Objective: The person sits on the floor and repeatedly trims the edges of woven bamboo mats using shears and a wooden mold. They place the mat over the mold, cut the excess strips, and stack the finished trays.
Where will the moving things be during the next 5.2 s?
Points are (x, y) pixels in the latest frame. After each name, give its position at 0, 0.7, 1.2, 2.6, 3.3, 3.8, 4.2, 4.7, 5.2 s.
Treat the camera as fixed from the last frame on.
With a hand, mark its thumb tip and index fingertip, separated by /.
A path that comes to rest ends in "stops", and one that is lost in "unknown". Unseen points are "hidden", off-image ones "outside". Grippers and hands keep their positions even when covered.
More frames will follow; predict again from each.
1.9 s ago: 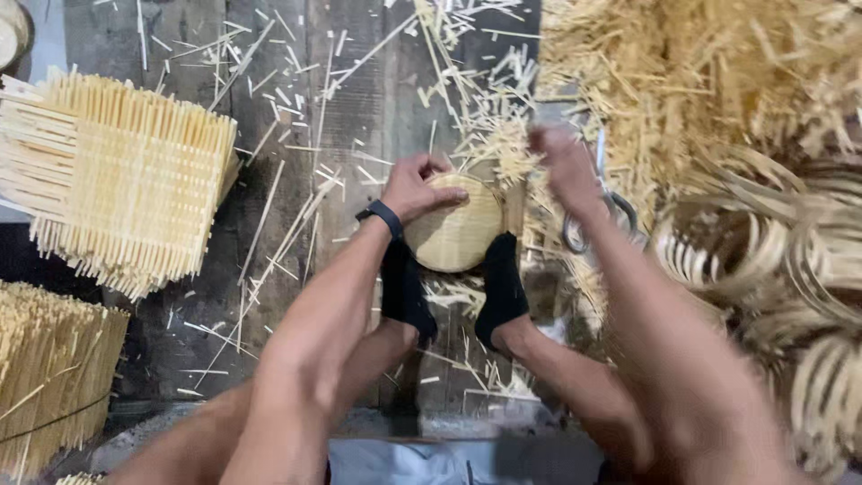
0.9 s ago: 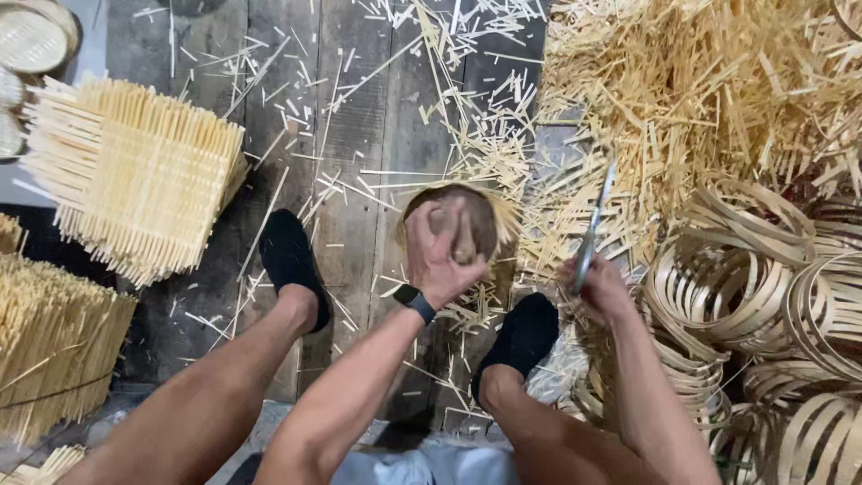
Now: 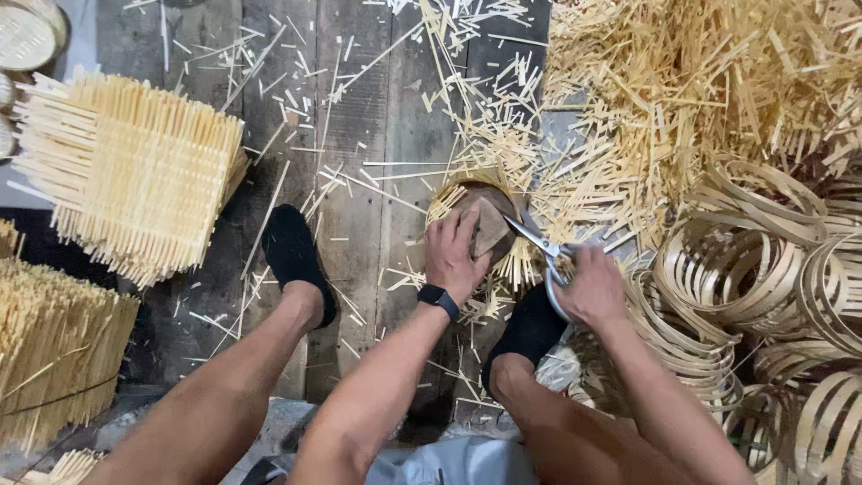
large metal shears: (551, 253) (554, 231) (550, 226) (539, 227) (531, 225) (533, 225) (533, 225) (599, 194) (604, 201)
round wooden mold: (477, 222) (484, 234) (481, 230) (467, 234) (460, 234) (462, 236) (463, 238) (465, 247) (480, 259)
round woven bamboo tray: (475, 216) (483, 228) (482, 228) (468, 232) (461, 233) (463, 235) (464, 237) (467, 246) (482, 255)
left hand: (484, 253)/(472, 202) (469, 257)/(495, 218) (499, 257)/(458, 204) (473, 264)/(475, 202) (484, 264)/(465, 201) (477, 276)/(486, 217) (487, 281)/(489, 214) (461, 219)/(443, 192) (479, 210)/(475, 205)
right hand: (546, 267)/(576, 258) (561, 254)/(593, 245) (553, 246)/(588, 237) (545, 250)/(571, 228) (546, 246)/(562, 228) (545, 246)/(567, 244) (543, 246)/(567, 231) (582, 229)/(606, 223) (514, 240)/(518, 244)

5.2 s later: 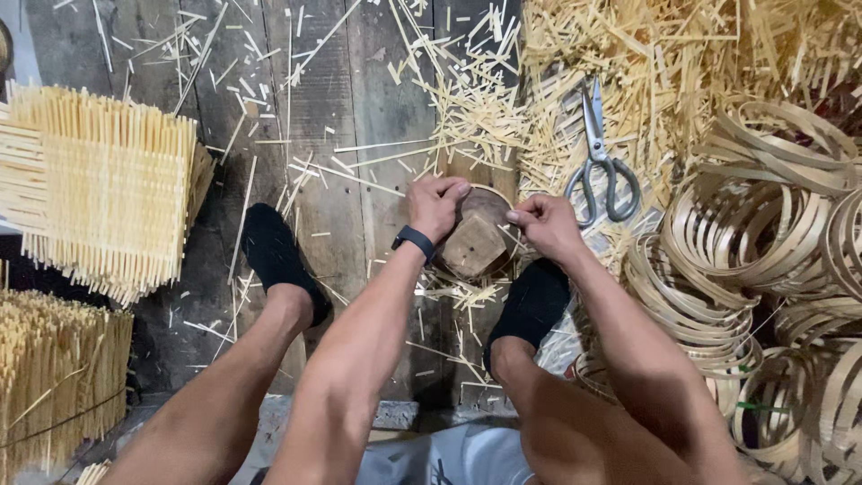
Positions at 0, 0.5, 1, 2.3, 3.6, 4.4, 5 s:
round wooden mold: (474, 234) (475, 230) (472, 213) (539, 235) (437, 220) hidden hidden
round woven bamboo tray: (474, 232) (474, 230) (471, 214) (353, 71) hidden hidden hidden
woven bamboo mat: (97, 187) (97, 187) (97, 187) (97, 187) (77, 186) (411, 235) (433, 221)
left hand: (465, 184)/(461, 177) (436, 228)/(426, 222) (446, 242)/(453, 245) (337, 155)/(340, 157) (190, 222)/(133, 208) (416, 299)/(429, 275) (378, 221)/(371, 207)
right hand: (507, 212)/(512, 214) (519, 233)/(521, 232) (506, 241)/(507, 245) (572, 244)/(543, 235) (499, 241)/(490, 243) (483, 225)/(483, 214) (504, 223)/(510, 210)

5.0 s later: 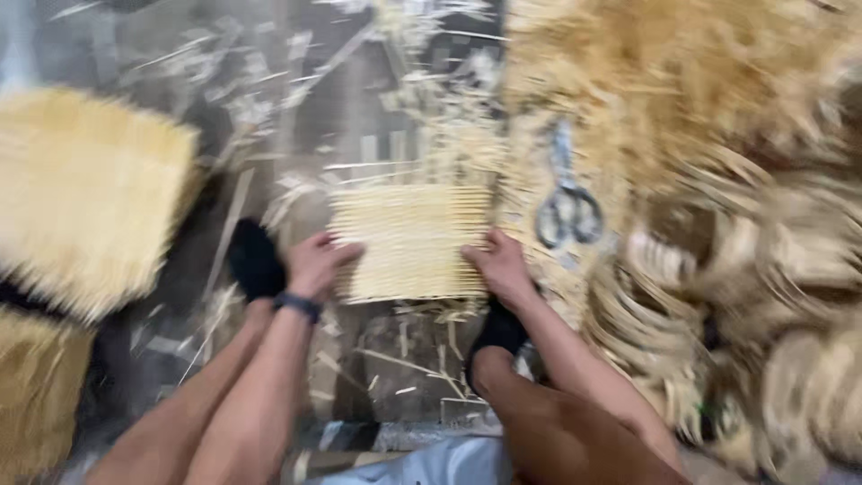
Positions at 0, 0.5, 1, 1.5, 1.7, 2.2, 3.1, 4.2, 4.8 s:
thin bamboo hoop: hidden hidden (822, 148) (482, 269) (463, 281) (454, 264) (482, 356) (425, 220) (429, 218)
left hand: (356, 248)/(348, 237) (325, 212)/(280, 191) (413, 187)/(404, 161) (413, 183)/(423, 204) (390, 177)/(388, 201) (403, 210)/(429, 208) (398, 193)/(429, 255) (368, 209)/(362, 198) (382, 219)/(374, 214)
right hand: (473, 247)/(477, 236) (842, 288)/(849, 286) outside/(837, 243) (567, 173)/(548, 216) (523, 175)/(537, 219) (479, 221)/(509, 192) (422, 273)/(425, 256) (475, 210)/(483, 198) (475, 210)/(481, 199)

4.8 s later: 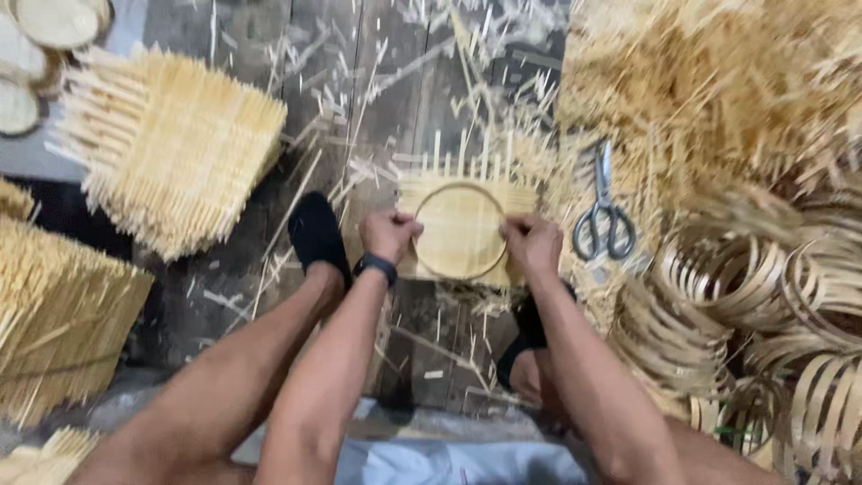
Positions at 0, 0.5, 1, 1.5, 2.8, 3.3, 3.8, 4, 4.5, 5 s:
large metal shears: (602, 205) (602, 205) (602, 205) (602, 205) (602, 205) (599, 217) (585, 251) (571, 281) (554, 251) (554, 237)
round wooden mold: hidden hidden hidden hidden hidden (478, 238) (486, 218) (484, 224) (486, 232) (489, 234)
woven bamboo mat: (461, 228) (461, 228) (461, 228) (463, 234) (450, 246) (496, 233) (503, 207) (499, 216) (496, 224) (502, 226)
thin bamboo hoop: (461, 230) (458, 226) (458, 231) (464, 238) (447, 246) (482, 235) (488, 216) (486, 223) (487, 231) (492, 233)
left hand: (417, 226)/(410, 220) (419, 221)/(412, 213) (416, 231)/(406, 224) (430, 212)/(419, 208) (454, 229)/(453, 207) (467, 270)/(497, 243) (499, 255)/(501, 204) (500, 253)/(486, 197) (501, 269)/(482, 204) (495, 275)/(492, 206)
right hand: (503, 229)/(510, 221) (505, 222)/(509, 215) (502, 233)/(505, 230) (448, 277)/(462, 220) (567, 194)/(574, 210) (577, 257)/(607, 244) (557, 279)/(568, 282) (552, 296)/(567, 289) (559, 274)/(573, 268) (547, 260)/(576, 253)

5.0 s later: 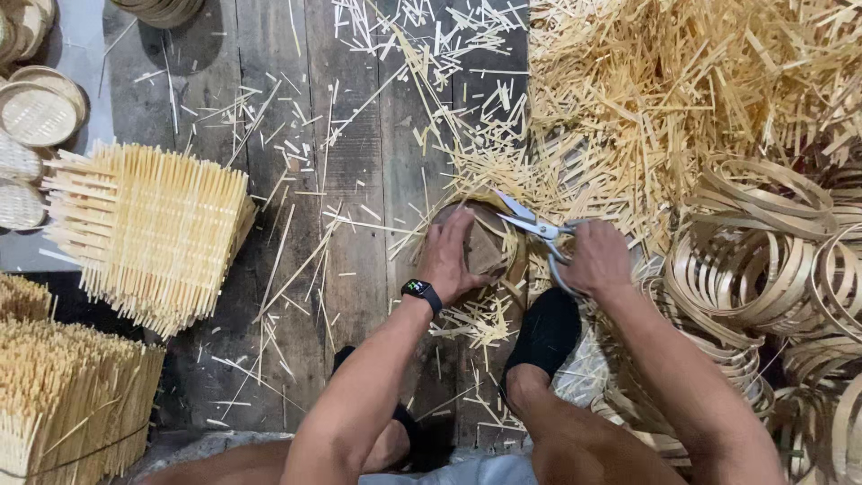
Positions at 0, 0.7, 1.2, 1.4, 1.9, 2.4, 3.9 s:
large metal shears: (547, 233) (551, 230) (538, 233) (523, 228) (530, 234) stops
round wooden mold: (473, 241) (464, 241) (463, 248) (461, 249) stops
woven bamboo mat: (475, 238) (465, 241) (463, 247) (462, 248) stops
thin bamboo hoop: (475, 240) (464, 241) (463, 247) (461, 249) stops
left hand: (486, 283)/(470, 211) (480, 278)/(452, 212) (471, 281)/(469, 222) (469, 277)/(473, 221) (477, 288)/(480, 229) (480, 283)/(450, 225) (452, 294)/(488, 257)
right hand: (548, 255)/(582, 241) (552, 254)/(584, 247) (550, 254)/(571, 234) (543, 252)/(562, 236) (544, 251)/(561, 236) (546, 252)/(560, 243) (539, 257)/(570, 243)

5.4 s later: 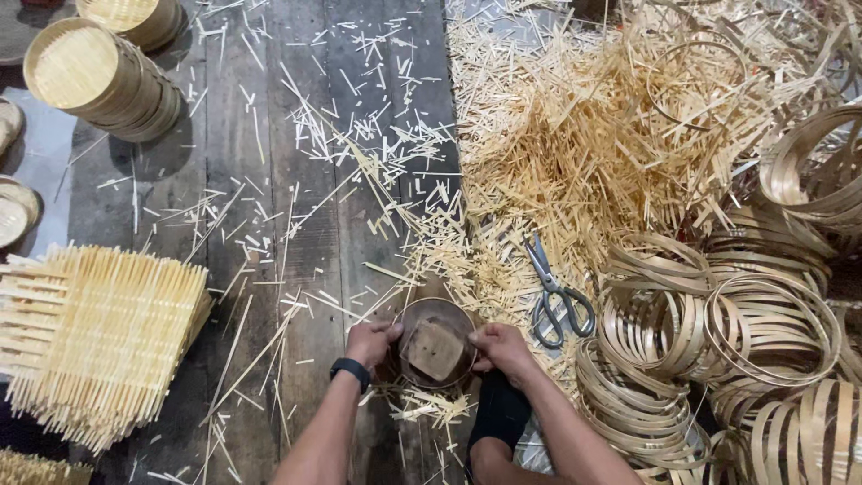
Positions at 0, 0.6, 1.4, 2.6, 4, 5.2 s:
round wooden mold: (434, 345) (433, 325) (452, 311) (423, 298) (405, 300) hidden
woven bamboo mat: (434, 344) (433, 325) (437, 299) outside stops
thin bamboo hoop: (434, 344) (433, 325) (437, 299) outside stops
woven bamboo mat: (97, 339) (97, 339) (97, 339) (97, 339) (122, 310) (413, 305)
left hand: (398, 328)/(394, 324) (403, 344)/(409, 341) (437, 307)/(435, 288) (383, 301)/(378, 292) (218, 348)/(169, 304) (359, 303)/(342, 295)
right hand: (469, 339)/(471, 344) (466, 337)/(468, 346) (450, 335)/(459, 305) (463, 306)/(456, 302) (464, 341)/(465, 336) (454, 296)/(458, 288)

